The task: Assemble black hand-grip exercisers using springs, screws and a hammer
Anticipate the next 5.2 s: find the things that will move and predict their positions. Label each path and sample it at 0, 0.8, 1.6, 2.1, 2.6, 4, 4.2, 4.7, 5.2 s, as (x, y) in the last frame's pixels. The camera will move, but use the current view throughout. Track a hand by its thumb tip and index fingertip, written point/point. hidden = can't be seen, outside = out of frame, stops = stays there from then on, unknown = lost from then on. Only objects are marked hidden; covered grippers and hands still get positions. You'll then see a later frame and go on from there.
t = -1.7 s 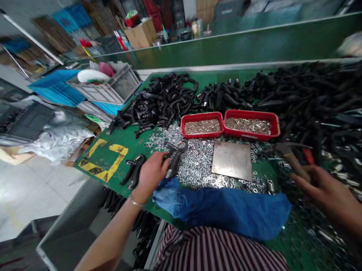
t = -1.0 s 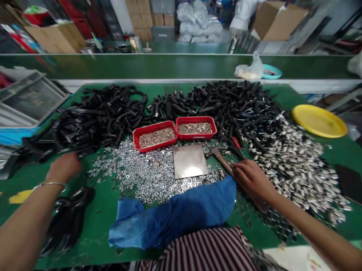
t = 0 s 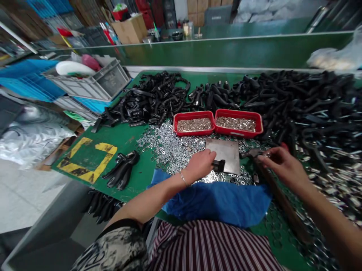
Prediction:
black gripper handle with socket: (215, 164) (201, 151) (218, 162) (215, 151) (233, 159) hidden (223, 152) (231, 154) (222, 151)
silver metal cylinder: (261, 154) (236, 158) (234, 162) (248, 152) (237, 146) (231, 152) (226, 148) (230, 135) (215, 131)
left hand: (208, 162)/(211, 161) (211, 153)/(207, 152) (231, 166)/(231, 164) (221, 157)/(218, 146) (246, 171)/(239, 159) unknown
right hand: (261, 157)/(266, 156) (236, 157)/(238, 160) (235, 160)/(231, 163) (240, 151)/(244, 151) (233, 146)/(234, 147) (241, 162)/(230, 163) (235, 158)/(227, 168) (258, 144)/(254, 145) (270, 152)/(266, 152)

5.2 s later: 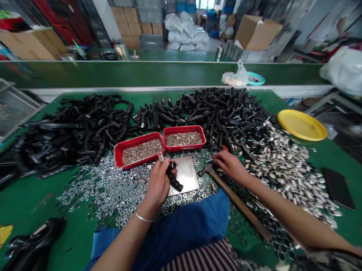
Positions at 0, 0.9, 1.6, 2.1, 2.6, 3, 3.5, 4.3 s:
black gripper handle with socket: (173, 177) (170, 182) (177, 180) (181, 184) (177, 187) (174, 174) (178, 174) (174, 178)
silver metal cylinder: (161, 157) (162, 160) (172, 156) (178, 158) (174, 159) (173, 166) (173, 168) (186, 169)
left hand: (170, 159)/(170, 161) (174, 163)/(172, 164) (184, 161)/(182, 162) (188, 162)/(185, 161) (184, 165)/(180, 163) (177, 166)/(175, 171) (178, 168)/(179, 168) (180, 146)/(182, 147)
right hand: (217, 159)/(214, 159) (256, 149)/(255, 148) (205, 181)/(202, 171) (190, 180)/(194, 168) (186, 177)/(185, 173) (182, 169)/(184, 184) (183, 178)/(186, 183) (216, 180)/(211, 180)

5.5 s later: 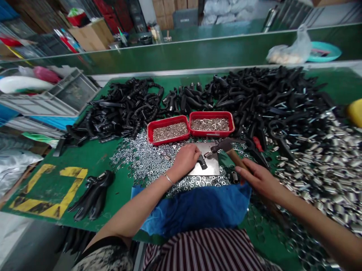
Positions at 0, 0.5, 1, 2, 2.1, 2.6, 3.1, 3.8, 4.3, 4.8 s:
wooden-handled hammer: (247, 172) (229, 164) (243, 166) (253, 175) stops
black gripper handle with socket: (200, 160) (201, 163) (194, 161) (203, 156) (206, 154) (212, 177) (212, 175) (215, 201) (201, 169) (202, 167)
black gripper handle with hook: hidden hidden hidden (170, 85) (169, 95) (197, 168) (201, 167) (206, 183) (193, 162) (193, 161)
silver metal cylinder: (208, 155) (208, 157) (209, 158) (217, 151) (218, 148) (213, 153) (212, 152) (222, 178) (208, 157) (209, 157)
left hand: (200, 152)/(198, 155) (206, 168)/(197, 145) (175, 136)/(172, 122) (171, 92)/(168, 87) (170, 99)/(165, 88) (201, 156)/(201, 163) (206, 156)/(204, 162) (216, 193)/(212, 172) (202, 152)/(198, 152) (201, 122)/(201, 126)
right hand: (235, 168)/(239, 173) (224, 163)/(227, 165) (233, 160)/(234, 157) (214, 151)/(213, 149) (215, 147)/(214, 146) (211, 156)/(214, 160) (211, 155)/(216, 162) (212, 180)/(207, 182) (219, 131)/(219, 132) (208, 125)/(208, 124)

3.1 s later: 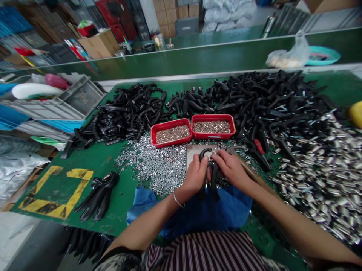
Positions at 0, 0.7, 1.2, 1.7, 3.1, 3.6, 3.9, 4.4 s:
black gripper handle with socket: (214, 176) (217, 202) (203, 171) (203, 169) (210, 169) stops
black gripper handle with hook: (203, 169) (208, 185) (195, 164) (195, 163) (203, 160) (202, 159) (197, 163) (196, 163)
silver metal cylinder: (214, 154) (224, 180) (210, 159) stops
left hand: (208, 157)/(206, 163) (218, 193)/(214, 173) (203, 153)/(200, 154) (203, 125)/(203, 129) (210, 161)/(207, 162) (208, 163)/(207, 164) (205, 172)/(208, 166) (202, 173)/(207, 162)
right hand: (213, 156)/(217, 163) (214, 180)/(209, 183) (220, 133)/(220, 134) (209, 127)/(210, 127) (219, 155)/(218, 155) (218, 158)/(217, 160) (217, 153)/(218, 155) (220, 156)/(222, 154)

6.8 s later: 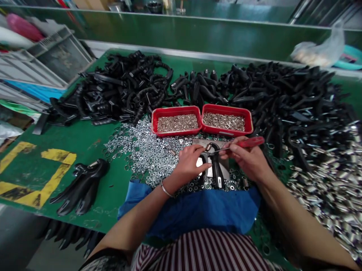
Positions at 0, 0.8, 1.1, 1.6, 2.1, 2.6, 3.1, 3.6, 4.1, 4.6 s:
black gripper handle with hook: (217, 166) (216, 167) (217, 169) (217, 168) (217, 170) (217, 168) (217, 168) (217, 175) (217, 167) (216, 168)
red-handled pointed tool: (249, 142) (232, 140) (219, 136) (232, 137) (222, 144) (236, 132) (231, 139) (211, 151) (237, 140) hidden
left hand: (210, 164)/(206, 150) (209, 163)/(205, 150) (210, 163)/(205, 149) (208, 162)/(206, 150) (209, 163)/(205, 149) (209, 163)/(206, 151) (209, 163)/(206, 152) (209, 162)/(206, 152) (209, 160)/(211, 148) (169, 121)/(172, 123)
right hand: (231, 145)/(231, 146) (219, 143)/(224, 144) (207, 144)/(213, 144) (220, 141)/(222, 144) (210, 151)/(214, 153) (228, 137)/(225, 141) (220, 144)/(220, 146) (207, 151)/(207, 152) (241, 150)/(246, 151) (185, 120)/(187, 118)

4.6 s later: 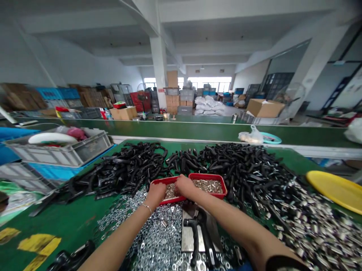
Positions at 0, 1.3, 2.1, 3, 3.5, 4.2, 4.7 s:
wooden-handled hammer: outside outside outside outside (234, 242) (227, 232) (229, 234)
left hand: (164, 189)/(166, 191) (198, 220)/(196, 220) (192, 221)/(195, 220) (168, 192)/(168, 191) (170, 187)/(170, 187) (180, 211)/(182, 212) (196, 207)/(195, 209)
right hand: (176, 188)/(177, 186) (211, 219)/(214, 221) (196, 222)/(199, 222) (241, 245)/(252, 247) (229, 235)/(228, 236) (219, 228)/(222, 236) (219, 228)/(221, 234)

